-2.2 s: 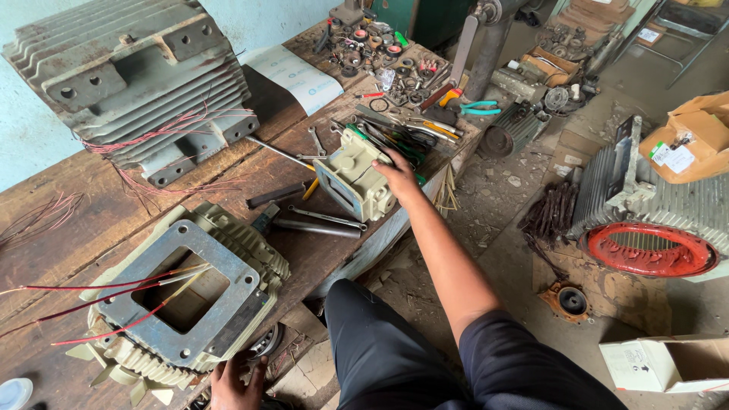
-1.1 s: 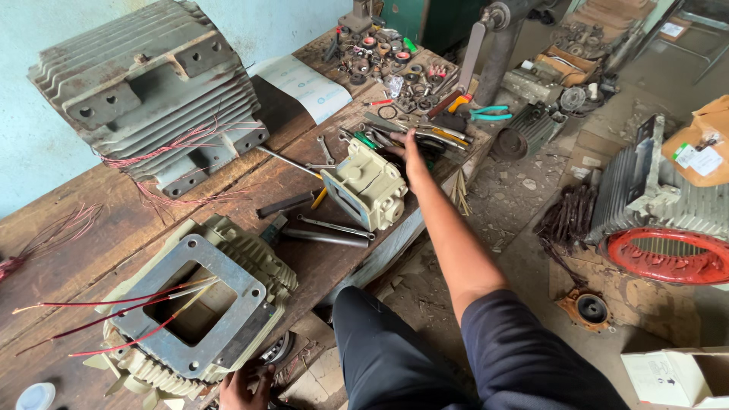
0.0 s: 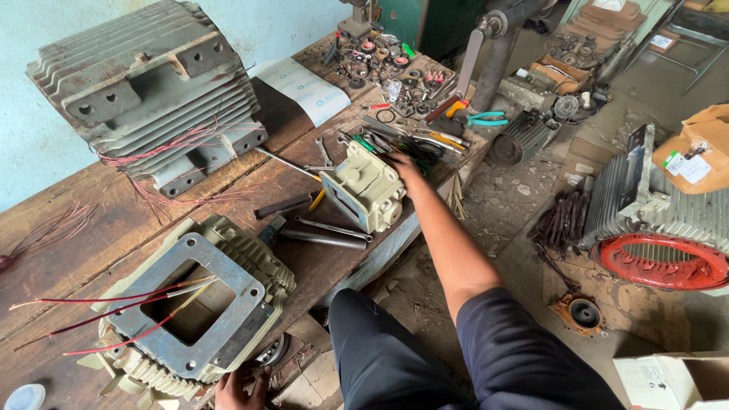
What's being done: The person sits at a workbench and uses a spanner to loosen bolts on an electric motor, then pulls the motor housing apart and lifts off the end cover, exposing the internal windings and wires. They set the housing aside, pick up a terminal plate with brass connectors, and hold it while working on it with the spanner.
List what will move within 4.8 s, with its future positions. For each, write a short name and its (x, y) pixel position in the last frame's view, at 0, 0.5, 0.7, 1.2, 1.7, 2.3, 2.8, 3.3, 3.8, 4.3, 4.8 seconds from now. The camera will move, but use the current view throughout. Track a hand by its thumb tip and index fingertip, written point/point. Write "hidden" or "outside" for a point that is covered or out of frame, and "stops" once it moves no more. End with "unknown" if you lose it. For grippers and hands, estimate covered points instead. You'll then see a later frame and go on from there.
cream electric motor with red wires: (193, 307) (193, 307) (193, 307) (193, 307) (202, 298) (165, 297) (57, 328) (68, 320) stops
left hand: (270, 364)/(254, 354) (272, 361)/(256, 354) (270, 363)/(254, 355) (256, 386)/(239, 376) (220, 361)/(204, 370) (190, 363)/(180, 372) (19, 394)/(46, 379) (33, 388)/(53, 394) (159, 345)/(81, 333) (315, 217)/(315, 220) (359, 181)/(355, 193)
right hand: (370, 150)/(369, 146) (368, 149)/(366, 137) (369, 152)/(367, 136) (337, 208)/(337, 181) (279, 250)/(270, 209) (224, 245)/(213, 207) (95, 289)/(118, 230) (99, 292)/(118, 237) (246, 259)/(245, 226) (388, 173)/(404, 161) (386, 187)/(387, 172)

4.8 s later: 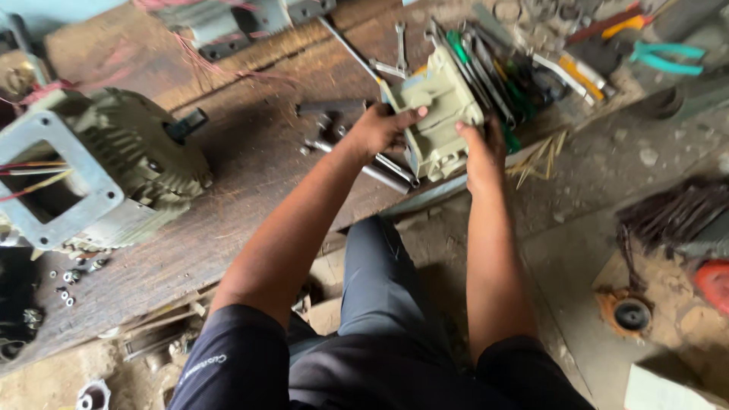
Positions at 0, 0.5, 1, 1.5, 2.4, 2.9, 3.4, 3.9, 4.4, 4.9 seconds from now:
cream terminal box with red connector block: (439, 116) (453, 155) (347, 193) (323, 196) (312, 198) (292, 211) (285, 222) (289, 218) (285, 235) (278, 247)
left hand: (428, 107)/(420, 117) (447, 175)/(426, 163) (339, 186)/(335, 171) (299, 200)/(304, 186) (309, 149)/(295, 131) (248, 180)/(209, 169) (252, 230)/(217, 206) (256, 227)/(214, 212) (275, 278)/(220, 238) (266, 301)/(219, 242)
right hand: (462, 124)/(471, 102) (493, 191)/(491, 162) (388, 199)/(388, 176) (338, 215)/(352, 188) (334, 219)/(345, 201) (327, 216)/(326, 176) (312, 234)/(310, 184) (316, 217)/(298, 175) (320, 261)/(321, 194) (297, 303)/(314, 230)

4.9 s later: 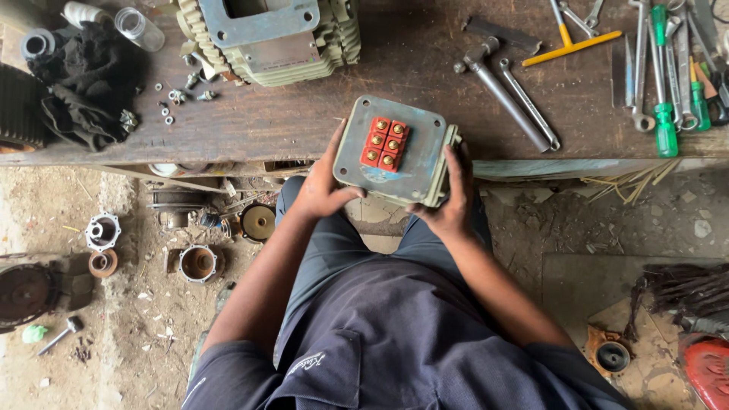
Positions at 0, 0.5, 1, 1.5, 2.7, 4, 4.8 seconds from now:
cream terminal box with red connector block: (394, 151) (393, 112) (387, 104) (387, 104) (388, 120) (390, 114) (392, 112)
steel ring spanner: (531, 104) (531, 104) (531, 104) (531, 104) (531, 104) (526, 99) (415, 217)
left hand: (367, 196)/(339, 122) (370, 150)/(334, 108) (382, 130)/(376, 122) (387, 119)/(372, 109) (375, 86)/(365, 84) (374, 162)/(349, 120) (368, 168)/(351, 129)
right hand: (406, 208)/(449, 147) (430, 145)/(450, 103) (396, 122)/(407, 119) (404, 120)/(406, 112) (392, 104)/(400, 92) (533, 116)/(542, 101) (431, 214)/(404, 202)

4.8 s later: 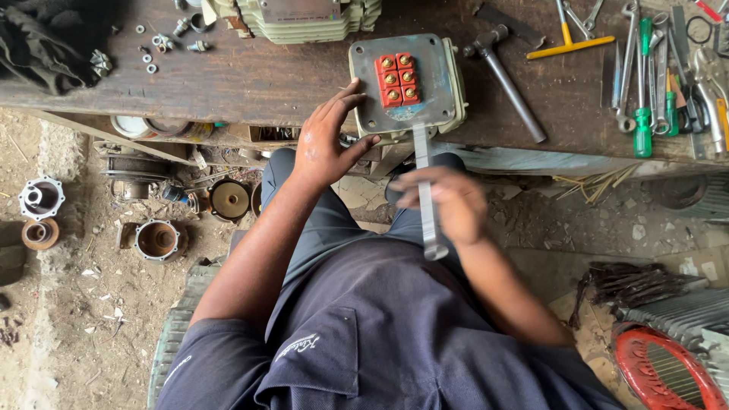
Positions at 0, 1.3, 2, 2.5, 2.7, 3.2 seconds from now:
steel ring spanner: (426, 191) (481, 102) (465, 88) (457, 76) (451, 70) (447, 83)
left hand: (375, 141)/(361, 98) (343, 93)/(335, 83) (337, 106)/(331, 94) (338, 101)/(333, 91) (337, 97)/(331, 91) (358, 93)/(357, 113)
right hand: (438, 191)/(411, 178) (472, 121)/(478, 111) (460, 117)/(473, 83) (453, 98)/(464, 77) (449, 90)/(457, 68) (440, 80)/(448, 55)

